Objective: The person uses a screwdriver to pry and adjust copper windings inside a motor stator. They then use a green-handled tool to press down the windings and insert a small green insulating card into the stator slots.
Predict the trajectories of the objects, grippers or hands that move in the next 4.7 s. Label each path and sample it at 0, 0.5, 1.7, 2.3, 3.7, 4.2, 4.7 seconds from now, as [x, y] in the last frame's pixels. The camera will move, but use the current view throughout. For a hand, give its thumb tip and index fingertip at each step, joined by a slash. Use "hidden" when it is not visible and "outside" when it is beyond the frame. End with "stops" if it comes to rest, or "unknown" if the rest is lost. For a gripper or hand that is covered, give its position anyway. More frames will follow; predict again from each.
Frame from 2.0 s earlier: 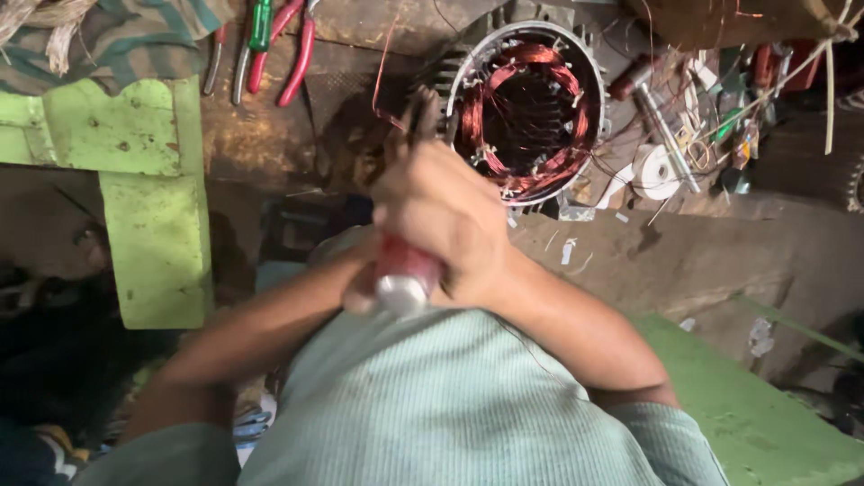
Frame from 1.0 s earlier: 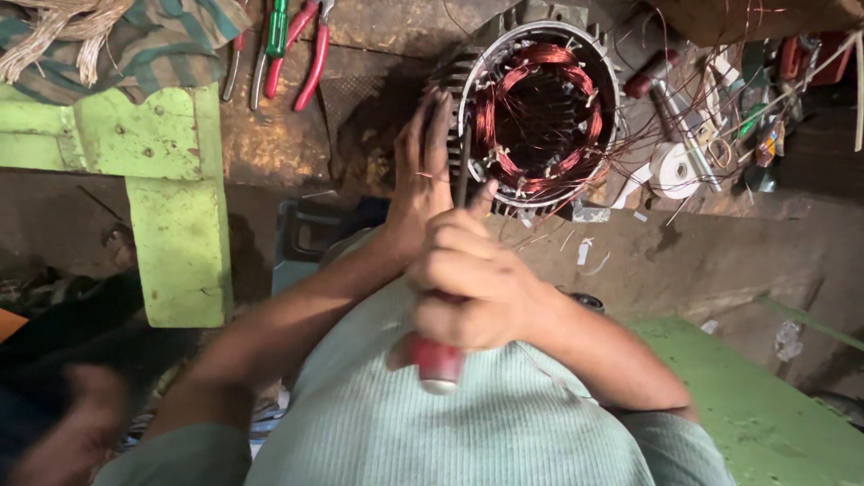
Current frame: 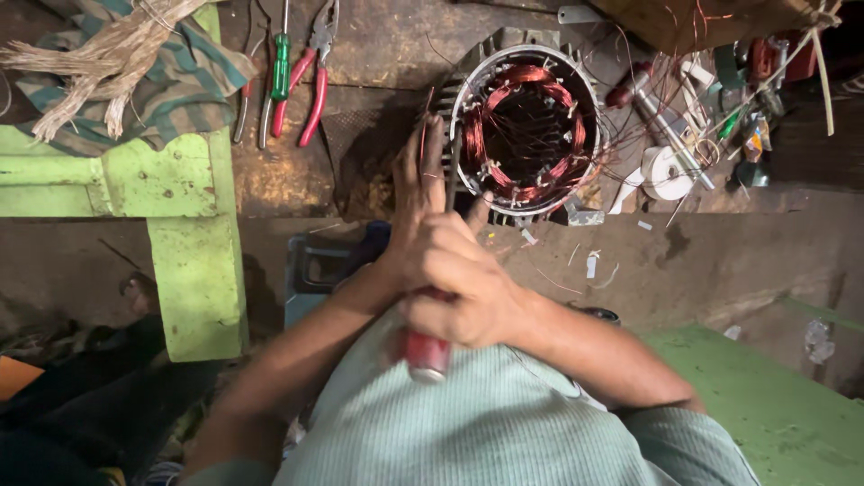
red-handled screwdriver: [436, 290] [373, 278] [641, 402] [752, 119] [595, 133] stops
left hand: [490, 198]/[439, 127] [491, 193]/[441, 127] [478, 191]/[427, 121] [498, 224]/[478, 176] [405, 306]/[390, 288] [555, 402]/[534, 373] [468, 139]/[446, 99]
right hand: [404, 348]/[411, 307] [364, 339]/[340, 297] [581, 448]/[571, 378] [728, 126]/[776, 105] unknown

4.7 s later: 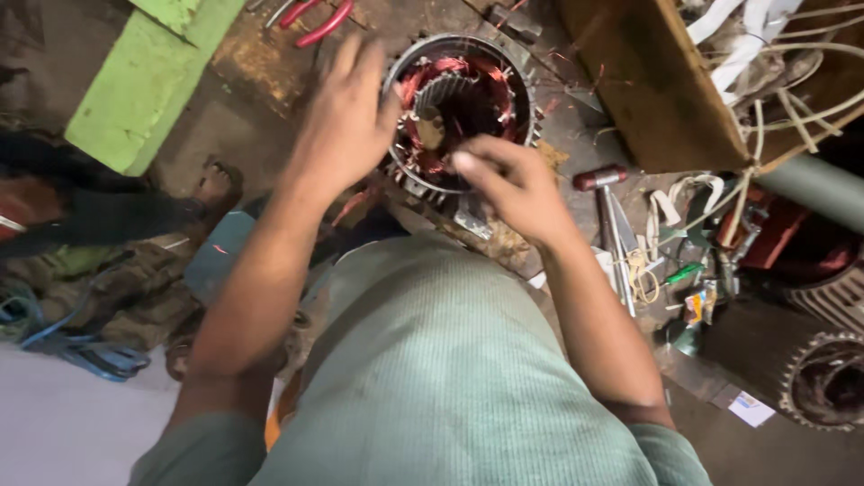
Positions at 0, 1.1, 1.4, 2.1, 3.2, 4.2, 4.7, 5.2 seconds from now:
long copper wire strand: hidden [461, 303] [462, 324] hidden [592, 199] hidden hidden [471, 257]
left hand: [405, 87]/[398, 36] [424, 104]/[405, 81] [390, 94]/[379, 137] [440, 141]/[462, 88] unknown
right hand: [463, 168]/[462, 167] [466, 235]/[462, 223] [478, 244]/[488, 243] [534, 169]/[540, 132] [574, 16]/[559, 33] [581, 91]/[574, 55] [554, 90]/[553, 75] [629, 150]/[613, 151]

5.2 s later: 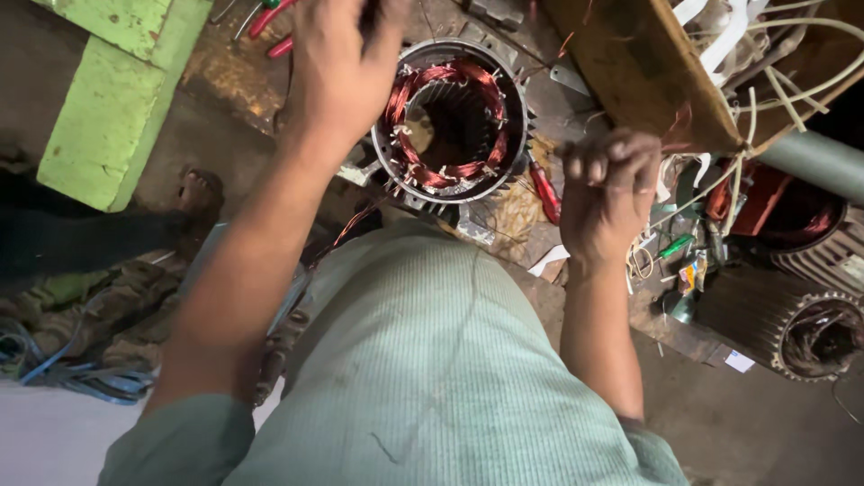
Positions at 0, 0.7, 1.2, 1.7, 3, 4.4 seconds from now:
long copper wire strand: [475, 263] [462, 248] [470, 252] [478, 255] [467, 249] [471, 253]
left hand: [425, 7]/outside [442, 102]/[433, 46] [389, 26]/[368, 17] [477, 82]/[466, 40] [448, 74]/[460, 41] [437, 72]/[439, 44]
right hand: [626, 147]/[609, 148] [602, 160]/[583, 153] [620, 177]/[594, 168] [667, 124]/[617, 102] [651, 124]/[614, 114] [467, 117]/[471, 87]

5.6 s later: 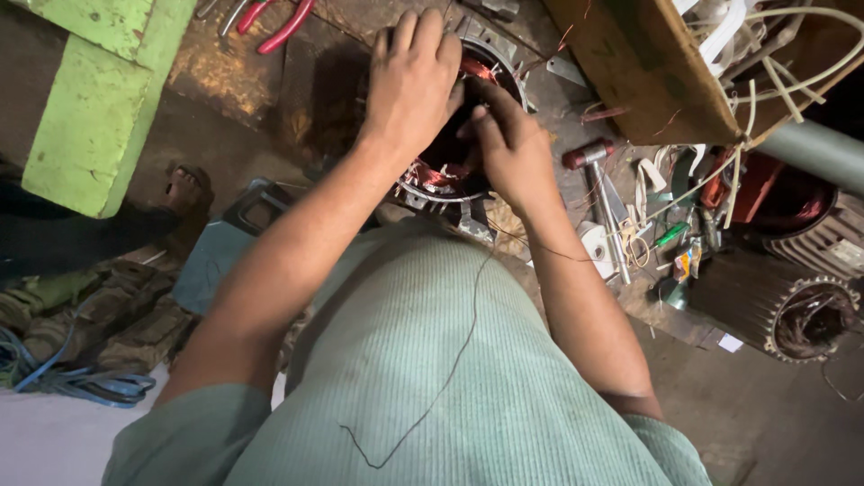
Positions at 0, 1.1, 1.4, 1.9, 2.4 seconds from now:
right hand: [477, 115]/[474, 85] [470, 106]/[463, 78] [460, 108]/[463, 75] [462, 114]/[462, 74] [459, 108]/[452, 65]

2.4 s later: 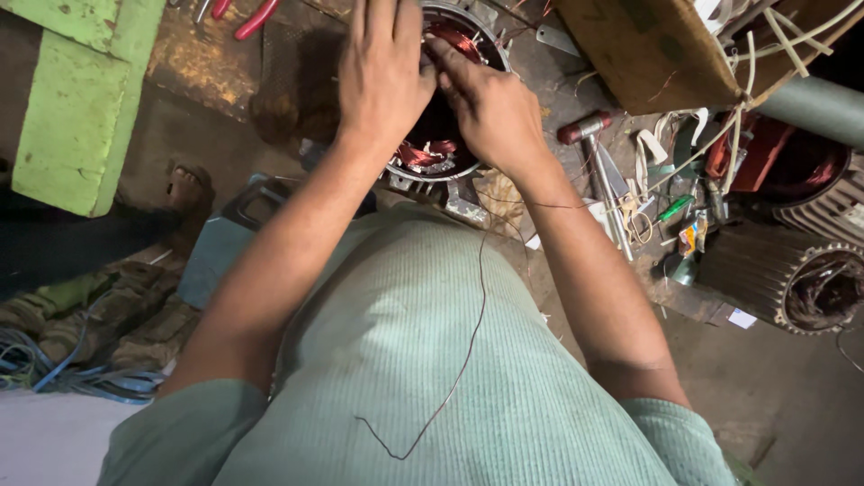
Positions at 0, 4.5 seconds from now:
left hand: [424, 56]/[413, 1] [484, 34]/outside
right hand: [444, 82]/[433, 36] [509, 37]/[504, 56]

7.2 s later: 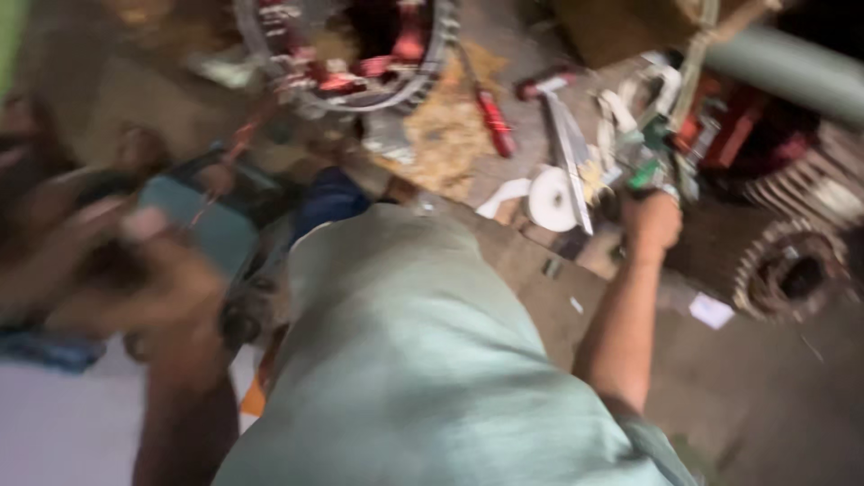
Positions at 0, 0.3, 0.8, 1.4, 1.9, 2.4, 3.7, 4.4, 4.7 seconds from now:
green-handled screwdriver: [644, 175] [693, 160] [564, 210] [492, 206] outside [407, 34] outside outside [481, 144]
left hand: [147, 214]/[116, 208] [255, 174]/[233, 157] [358, 101]/[339, 54] [375, 88]/[356, 65] [374, 117]/[354, 68] [375, 126]/[361, 57] outside unknown
right hand: [615, 183]/[655, 199] [675, 171]/[698, 168] [545, 192]/[578, 192] [474, 178]/[500, 189] [393, 19]/outside [401, 44]/[398, 34] outside outside [430, 113]/[450, 106]

